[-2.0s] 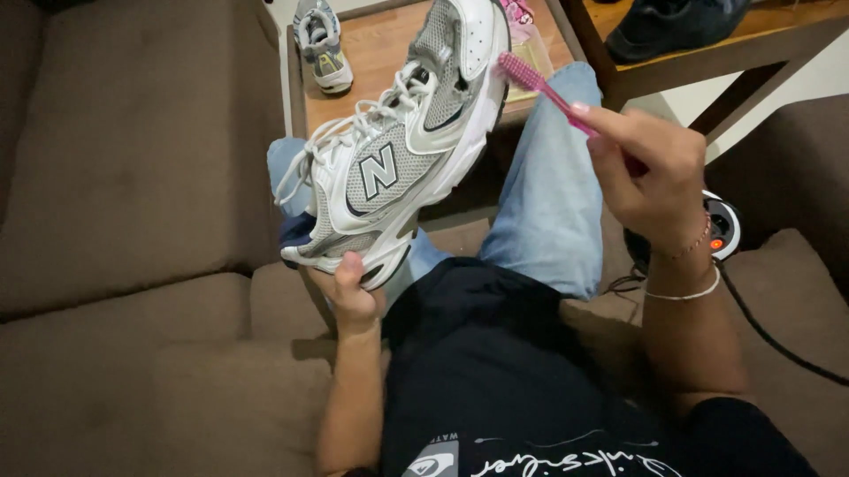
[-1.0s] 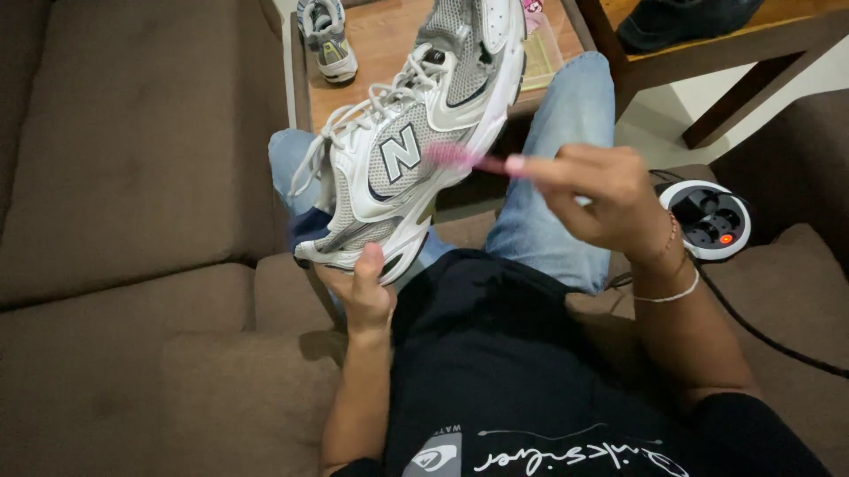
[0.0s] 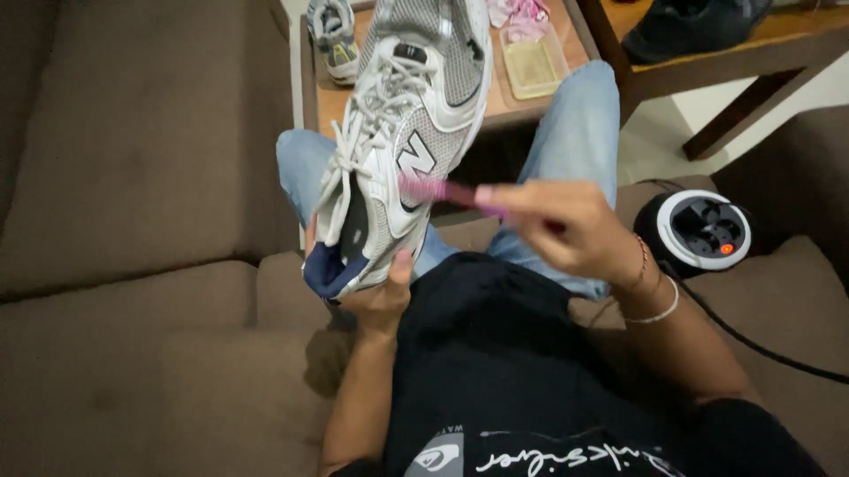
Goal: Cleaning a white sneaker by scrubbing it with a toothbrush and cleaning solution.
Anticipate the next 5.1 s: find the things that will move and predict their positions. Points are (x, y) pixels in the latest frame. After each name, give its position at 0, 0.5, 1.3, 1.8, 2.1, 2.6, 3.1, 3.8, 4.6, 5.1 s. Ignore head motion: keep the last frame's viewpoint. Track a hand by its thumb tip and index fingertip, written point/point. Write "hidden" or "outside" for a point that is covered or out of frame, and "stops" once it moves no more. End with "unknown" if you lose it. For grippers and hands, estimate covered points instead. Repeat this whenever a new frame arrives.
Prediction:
white and gray New Balance sneaker: (398, 139) (404, 140) (355, 140) (375, 146) (375, 142) (381, 127) (385, 123) (409, 135) (411, 144) (410, 144)
pink toothbrush: (475, 199) (491, 151) (540, 66) (530, 75) (536, 61) (536, 34) (516, 92) (526, 128) (536, 122) (569, 76)
left hand: (404, 244)/(309, 214) (401, 242)/(306, 227) (355, 230)/(317, 226) (369, 230)/(318, 216) (368, 226)/(318, 212) (355, 213)/(312, 188) (349, 217)/(306, 188) (363, 231)/(318, 197) (363, 235)/(323, 205) (367, 234)/(318, 198)
right hand: (508, 198)/(481, 183) (518, 176)/(490, 155) (546, 82)/(537, 64) (535, 93)/(530, 78) (535, 83)/(532, 60) (546, 49)/(550, 67) (543, 116)/(513, 97) (565, 132)/(545, 116) (581, 123)/(556, 113) (597, 97)/(573, 82)

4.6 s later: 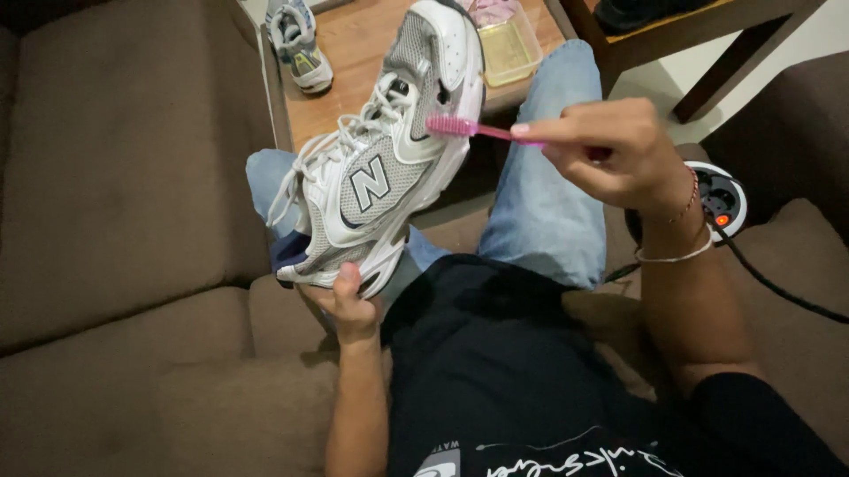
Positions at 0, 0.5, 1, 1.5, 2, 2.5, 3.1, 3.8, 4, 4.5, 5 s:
pink toothbrush: (507, 135) (535, 85) (531, 79) (540, 76) (539, 86) (539, 74) (522, 112) (514, 106) (518, 94) (526, 87) (527, 99)
left hand: (348, 262)/(302, 238) (351, 262)/(296, 231) (351, 262)/(298, 226) (354, 260)/(301, 236) (349, 261)/(299, 227) (352, 259)/(301, 225) (352, 252)/(308, 219) (359, 257)/(308, 227) (356, 257)/(308, 218) (361, 255)/(311, 228) (360, 251)/(311, 210)
right hand: (554, 130)/(526, 125) (568, 103)/(540, 91) (561, 104)/(532, 89) (575, 103)/(550, 87) (574, 106)/(553, 81) (576, 103)/(556, 75) (556, 120)/(533, 98) (550, 138)/(523, 111) (555, 119)/(533, 90) (569, 117)/(544, 88) (564, 125)/(540, 108)

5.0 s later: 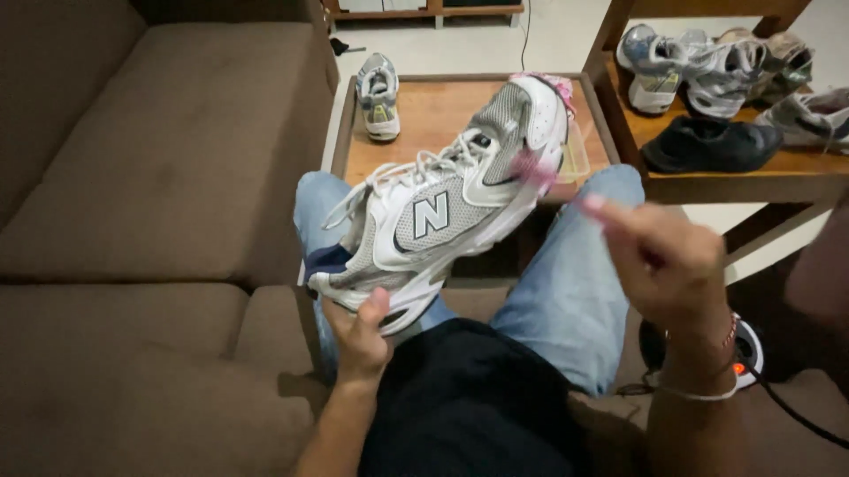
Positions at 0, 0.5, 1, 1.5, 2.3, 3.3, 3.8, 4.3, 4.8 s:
white and gray New Balance sneaker: (444, 207) (450, 211) (447, 210) (437, 204) (438, 202) (440, 204) (432, 195) (428, 203) (436, 205)
pink toothbrush: (577, 197) (569, 209) (580, 191) (565, 192) (529, 226) (579, 182) (588, 145) (563, 163) (584, 132)
right hand: (605, 229)/(587, 207) (599, 225)/(582, 204) (608, 217)/(594, 194) (587, 230)/(574, 200) (562, 255)/(543, 230) (594, 219)/(582, 192) (592, 158)/(581, 132) (562, 181)/(561, 162) (586, 152)/(587, 125)

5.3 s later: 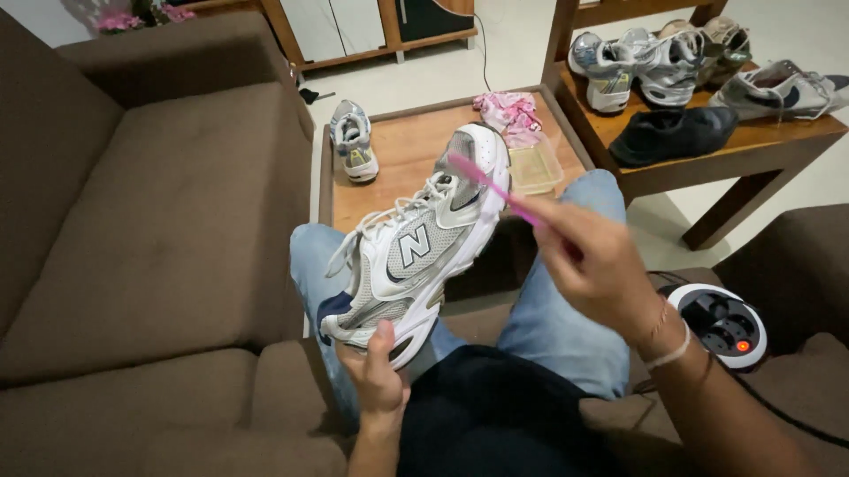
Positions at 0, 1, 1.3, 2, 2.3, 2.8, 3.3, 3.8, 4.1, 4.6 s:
pink toothbrush: (507, 197) (552, 226) (533, 234) (538, 238) (545, 232) (557, 216) (548, 227) (552, 219) (549, 214) (545, 218)
left hand: (385, 317)/(352, 275) (389, 326)/(356, 281) (391, 325)/(363, 280) (396, 326)/(368, 280) (396, 326)/(373, 281) (397, 326)/(366, 279) stops
right hand: (541, 225)/(517, 193) (587, 259)/(560, 232) (568, 265)/(541, 239) (574, 264)/(545, 237) (579, 258)/(554, 230) (586, 250)/(563, 218) (582, 253)/(557, 227) (583, 247)/(559, 218) stops

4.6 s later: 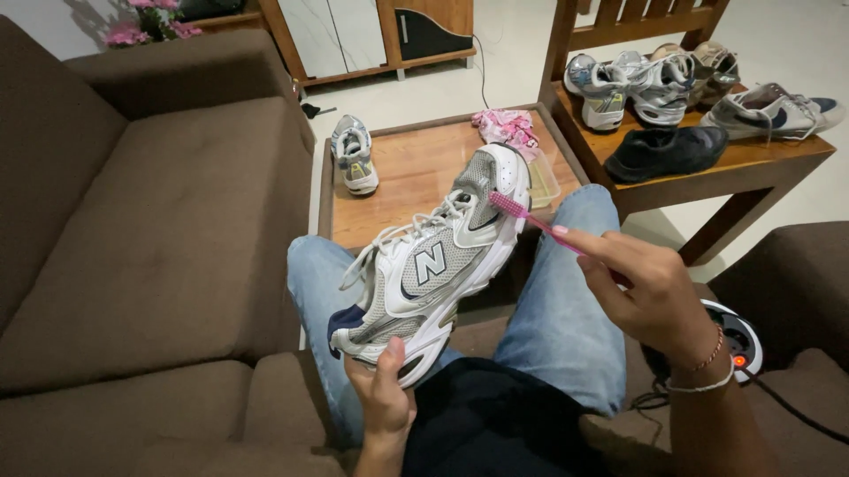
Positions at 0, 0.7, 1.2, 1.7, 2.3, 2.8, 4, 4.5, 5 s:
white and gray New Balance sneaker: (438, 257) (432, 252) (414, 246) (421, 246) (423, 243) (424, 253) stops
pink toothbrush: (547, 228) (540, 247) (513, 237) (484, 280) (473, 296) (498, 259) (511, 255) (517, 271) (546, 218)
left hand: (399, 334)/(368, 288) (391, 332)/(363, 290) (382, 328)/(356, 291) (389, 326)/(362, 291) stops
right hand: (582, 256)/(557, 226) (571, 273)/(544, 248) (547, 273)/(517, 248) (531, 301)/(494, 279) (524, 307)/(487, 286) (534, 288)/(505, 259) (549, 282)/(521, 263) (559, 281)/(533, 260) (570, 249)/(551, 223)

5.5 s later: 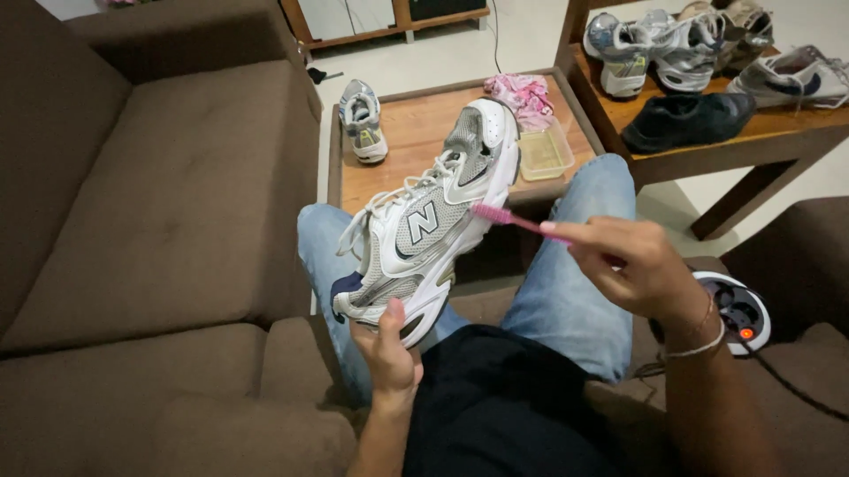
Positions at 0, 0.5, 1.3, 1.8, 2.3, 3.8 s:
pink toothbrush: (535, 228) (490, 250) (472, 260) (483, 253) (507, 227) (524, 232)
left hand: (395, 296)/(367, 256) (401, 294)/(360, 262) (414, 301)/(380, 276) (415, 300)/(377, 268) (408, 298)/(370, 270) (397, 295)/(366, 270)
right hand: (574, 240)/(549, 219) (532, 254)/(497, 239) (512, 268)/(477, 252) (521, 264)/(486, 246) (546, 250)/(510, 233) (551, 256)/(529, 236)

